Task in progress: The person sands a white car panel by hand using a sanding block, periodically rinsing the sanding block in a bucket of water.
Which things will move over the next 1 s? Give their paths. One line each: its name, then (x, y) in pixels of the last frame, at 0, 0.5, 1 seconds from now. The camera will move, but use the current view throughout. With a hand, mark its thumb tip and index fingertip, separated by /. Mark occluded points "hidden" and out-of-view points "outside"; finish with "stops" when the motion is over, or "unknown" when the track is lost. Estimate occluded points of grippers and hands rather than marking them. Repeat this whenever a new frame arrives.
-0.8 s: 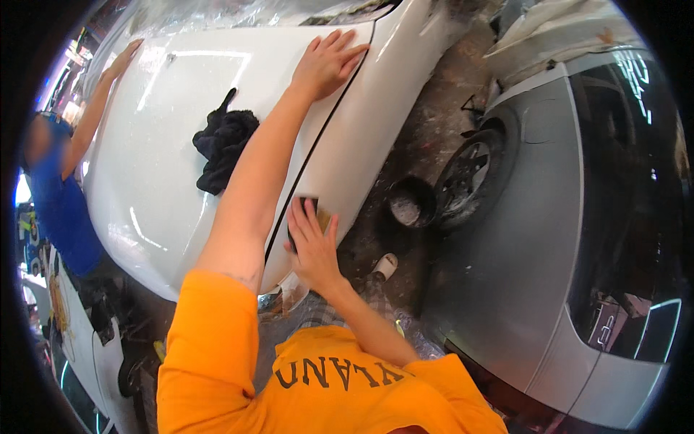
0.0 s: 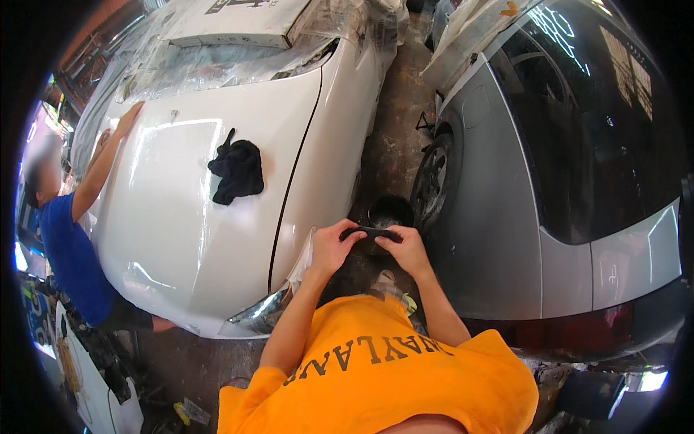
black sanding block: (371, 233) (389, 233) (440, 214)
left hand: (364, 234)/(356, 230) (373, 226)/(371, 221) (249, 161)/(220, 146)
right hand: (378, 241)/(379, 234) (399, 234)/(402, 230) (447, 216)/(450, 210)

